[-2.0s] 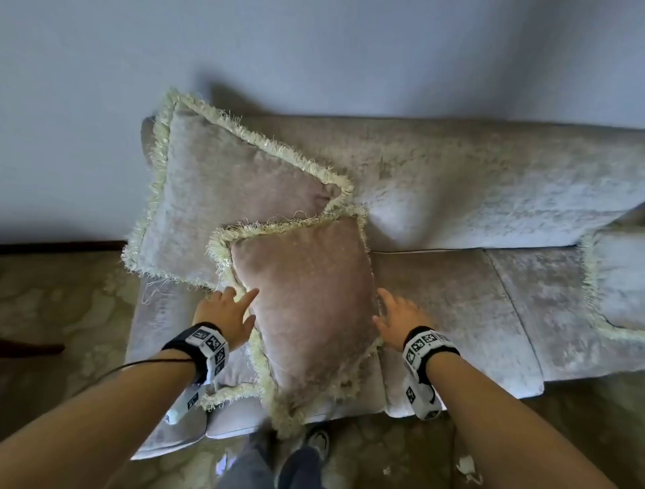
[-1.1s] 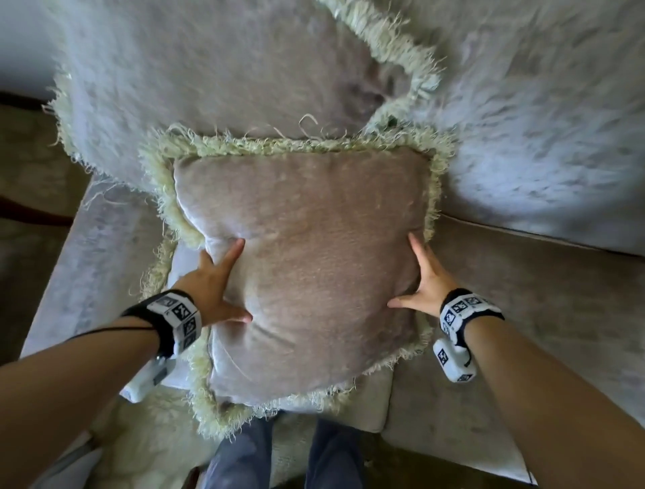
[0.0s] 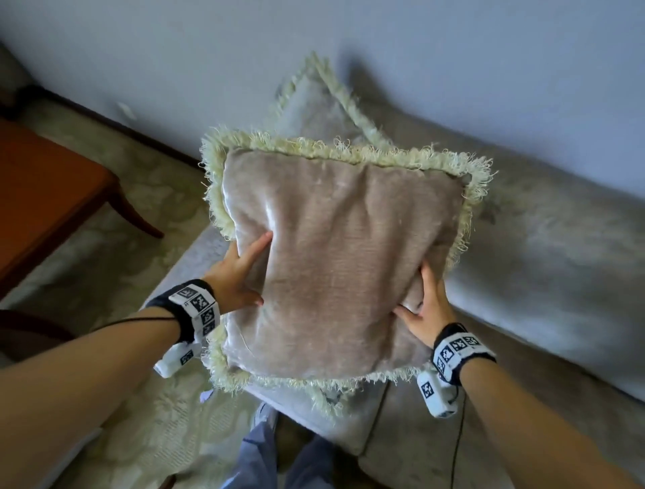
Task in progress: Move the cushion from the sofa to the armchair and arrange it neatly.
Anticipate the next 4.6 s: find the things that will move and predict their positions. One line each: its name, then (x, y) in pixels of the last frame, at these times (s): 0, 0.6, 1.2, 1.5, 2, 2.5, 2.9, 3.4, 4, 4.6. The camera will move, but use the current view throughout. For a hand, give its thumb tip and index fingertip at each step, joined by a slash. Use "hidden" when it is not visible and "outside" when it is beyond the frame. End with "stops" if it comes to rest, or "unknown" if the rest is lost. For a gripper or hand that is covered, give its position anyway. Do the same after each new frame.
mauve fringed velvet cushion: (338, 262) (77, 209) outside outside outside outside outside outside outside outside
left hand: (266, 305)/(268, 228) outside outside outside unknown
right hand: (390, 307)/(421, 255) (194, 227)/(184, 143) outside outside outside outside outside outside outside outside

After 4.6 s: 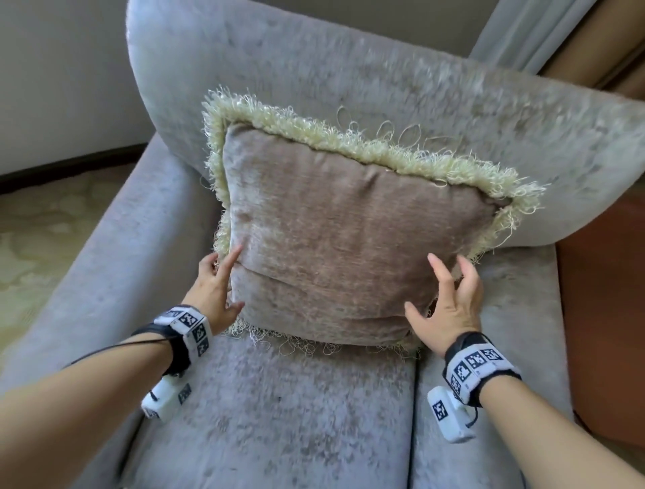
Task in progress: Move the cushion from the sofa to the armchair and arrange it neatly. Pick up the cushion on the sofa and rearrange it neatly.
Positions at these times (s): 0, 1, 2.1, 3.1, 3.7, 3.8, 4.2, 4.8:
mauve fringed velvet cushion: (343, 242) (325, 236) (344, 219) (343, 254) (343, 254) (343, 254) (343, 254) hidden
left hand: (245, 304)/(239, 243) (253, 326)/(244, 267) (204, 238)/(237, 192) (193, 232)/(209, 132) unknown
right hand: (408, 306)/(433, 255) (429, 271)/(403, 211) (416, 301)/(429, 249) (500, 267)/(520, 201) unknown

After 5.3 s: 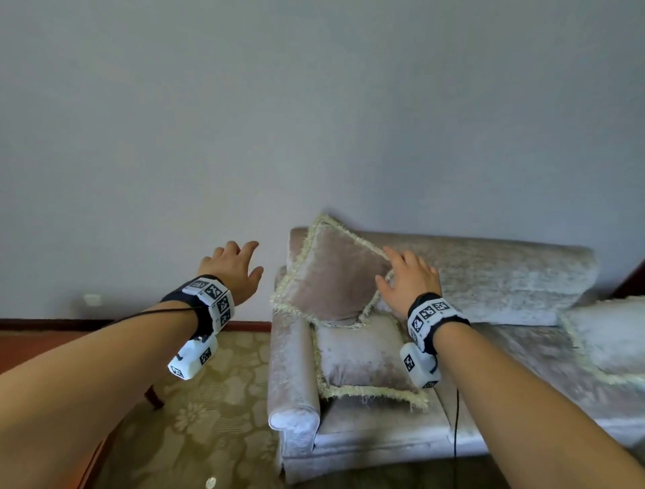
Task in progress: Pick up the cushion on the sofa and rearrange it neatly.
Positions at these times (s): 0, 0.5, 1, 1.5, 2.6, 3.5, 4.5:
mauve fringed velvet cushion: (333, 274) (333, 274) (333, 274) (333, 274) (341, 266) (403, 237) (487, 238)
left hand: (261, 265)/(253, 241) (308, 259)/(307, 239) (314, 257)/(313, 243) (309, 265)/(306, 252) (321, 283)/(320, 255) (370, 256)/(374, 224) (454, 256)/(455, 228)
right hand: (379, 274)/(388, 247) (405, 272)/(411, 253) (392, 264)/(397, 252) (368, 265)/(370, 253) (352, 298)/(368, 278) (437, 269)/(438, 246) (524, 260)/(523, 239)

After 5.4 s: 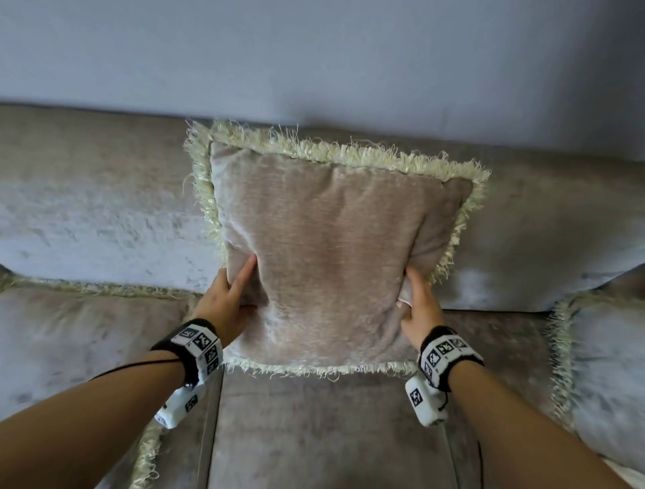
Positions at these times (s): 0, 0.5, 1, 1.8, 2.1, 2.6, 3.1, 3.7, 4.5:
mauve fringed velvet cushion: (328, 257) (327, 287) (329, 286) (317, 285) (319, 283) (330, 247) (328, 254) (333, 260) (331, 262)
left hand: (251, 312)/(255, 255) (263, 328)/(267, 287) (251, 354)/(251, 303) (253, 363)/(257, 321) (234, 357)/(242, 305) (207, 290)/(242, 248) (216, 294)/(245, 254) (220, 308)/(251, 265) (213, 314)/(247, 267)
right hand: (406, 305)/(403, 266) (381, 325)/(386, 296) (392, 308)/(400, 268) (389, 294)/(376, 249) (403, 307)/(391, 255) (397, 305)/(409, 264) (395, 312)/(402, 274) (428, 305)/(416, 265) (420, 308)/(417, 268)

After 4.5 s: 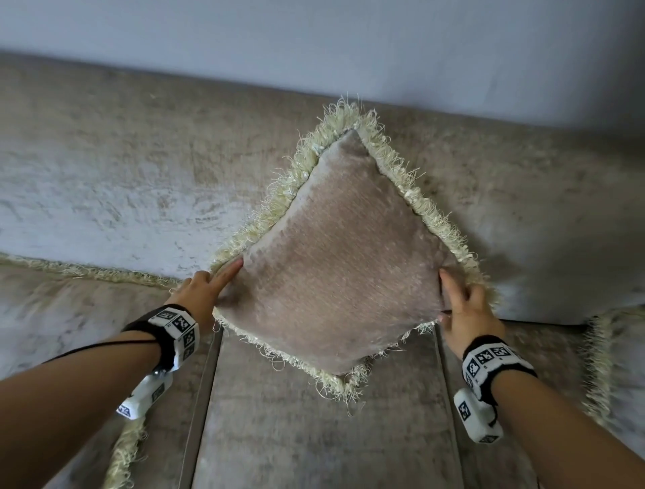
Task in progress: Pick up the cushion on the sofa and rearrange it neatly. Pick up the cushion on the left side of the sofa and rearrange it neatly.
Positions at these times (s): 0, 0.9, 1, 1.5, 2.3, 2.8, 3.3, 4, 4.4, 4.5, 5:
mauve fringed velvet cushion: (341, 257) (348, 283) stops
pale mottled fringed cushion: (66, 318) (66, 318) (66, 318) (66, 318) (66, 318) (81, 391) (40, 385) (74, 252) (98, 266) (93, 264) (69, 263)
left hand: (200, 311)/(240, 259) (1, 348)/outside outside outside outside outside outside outside outside outside outside
right hand: (444, 319)/(443, 272) (300, 335)/(315, 280) (242, 341)/(263, 286) outside/(21, 344) (54, 406)/(106, 345) (70, 409)/(114, 340) (21, 414)/(49, 335) (79, 306)/(69, 237) (103, 318)/(98, 259) (108, 318)/(100, 258) (81, 263)/(28, 200)

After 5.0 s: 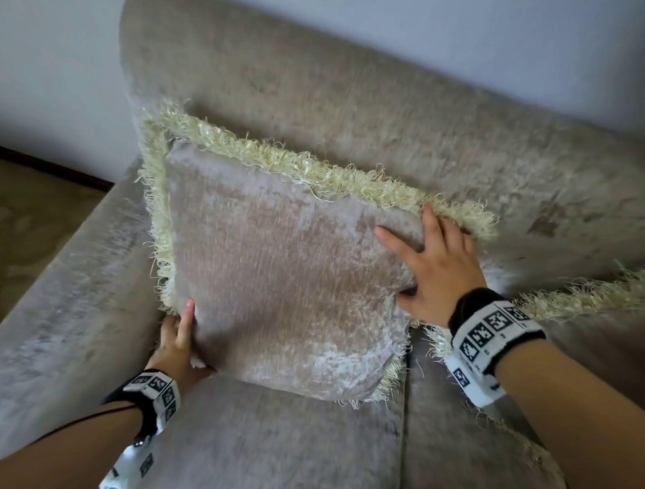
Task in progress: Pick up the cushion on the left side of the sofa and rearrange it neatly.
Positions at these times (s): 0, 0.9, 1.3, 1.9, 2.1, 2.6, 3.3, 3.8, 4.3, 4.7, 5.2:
pale mottled fringed cushion: (287, 267) (287, 259) (311, 205) (311, 229) (307, 232) (309, 248) (308, 247) (335, 305) stops
left hand: (218, 376)/(185, 300) (135, 336)/(165, 264) (126, 243)/(177, 183) (179, 288)/(192, 209) (178, 299)/(194, 219) (203, 316)/(204, 234) (202, 304)/(201, 223) (189, 309)/(190, 225) (277, 276)/(291, 84) unknown
right hand: (396, 300)/(382, 225) (409, 329)/(421, 251) (408, 322)/(441, 256) (412, 322)/(419, 269) (428, 318)/(430, 263) (415, 330)/(429, 277) (399, 328)/(432, 273) (451, 342)/(481, 279) outside unknown

